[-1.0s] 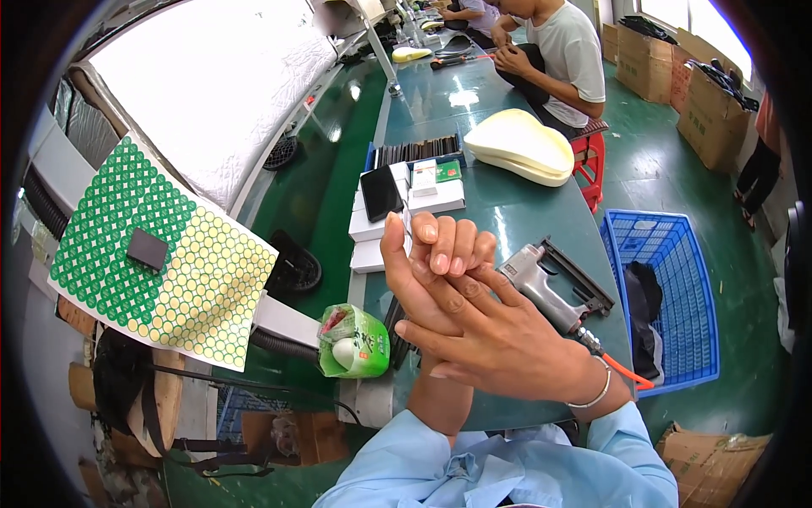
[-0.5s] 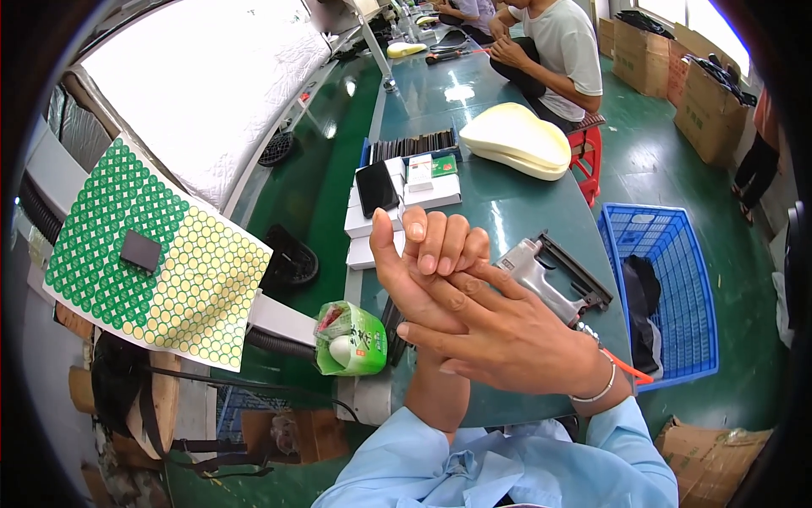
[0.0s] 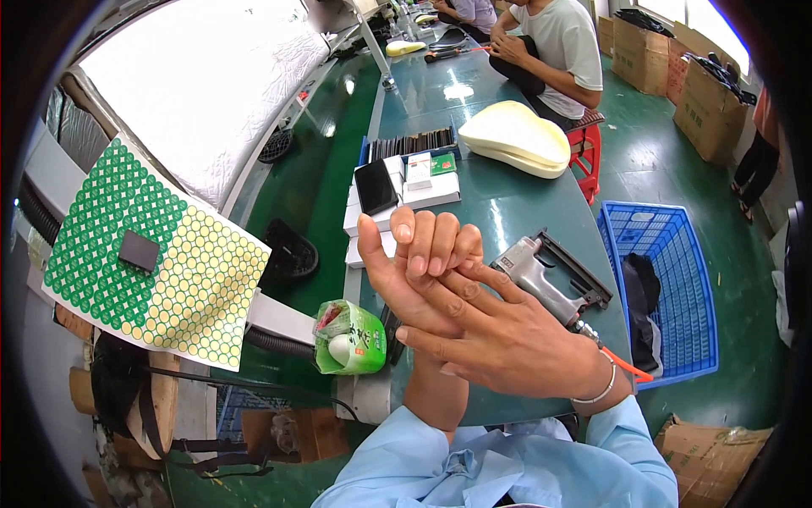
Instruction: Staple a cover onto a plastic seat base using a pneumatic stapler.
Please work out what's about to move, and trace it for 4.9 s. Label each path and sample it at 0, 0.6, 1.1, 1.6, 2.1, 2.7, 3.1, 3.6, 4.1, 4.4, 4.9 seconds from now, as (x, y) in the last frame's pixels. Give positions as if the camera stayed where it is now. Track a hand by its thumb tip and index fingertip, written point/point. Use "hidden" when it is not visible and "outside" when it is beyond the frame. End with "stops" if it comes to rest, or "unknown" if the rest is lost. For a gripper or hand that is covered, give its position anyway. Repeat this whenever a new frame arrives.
left hand: (358, 220)/(401, 242) (356, 218)/(400, 248) (524, 273)/(510, 237) (526, 267)/(514, 238) (496, 246)/(491, 225) (492, 231)/(492, 219) (487, 230)/(495, 220) (493, 234)/(493, 224) (485, 231)/(492, 223) (485, 237)/(494, 223) (489, 238)/(492, 222)
right hand: (454, 364)/(406, 336) (456, 370)/(421, 341) (602, 192)/(597, 260) (617, 206)/(563, 186) (625, 235)/(552, 169) (601, 263)/(553, 177) (610, 266)/(550, 173) unknown

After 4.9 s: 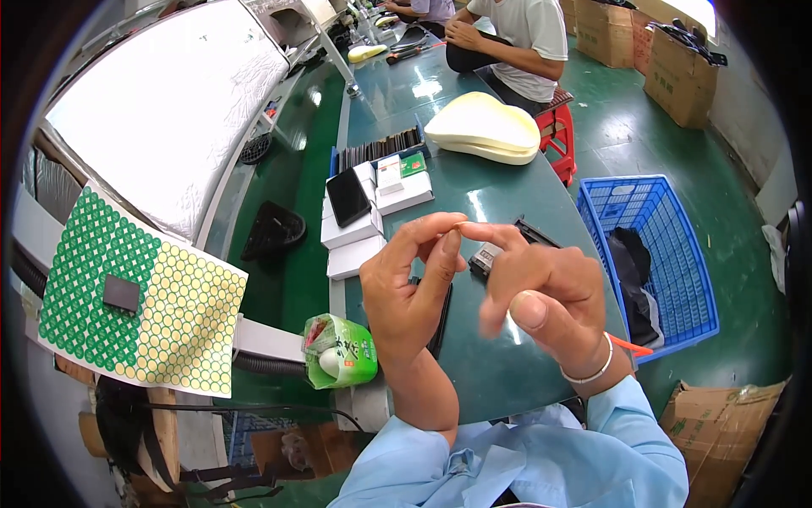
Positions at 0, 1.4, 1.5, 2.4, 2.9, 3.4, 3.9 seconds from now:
left hand: (455, 236)/(457, 219) (462, 236)/(459, 226) (456, 232)/(452, 220) (462, 221)/(456, 195) (452, 221)/(453, 202) (459, 228)/(467, 205) (486, 252)/(482, 221)
right hand: (527, 329)/(499, 315) (457, 378)/(510, 347) (452, 374)/(500, 346) (613, 242)/(573, 296) (597, 240)/(577, 289) (598, 219)/(576, 277) (583, 177)/(582, 244)

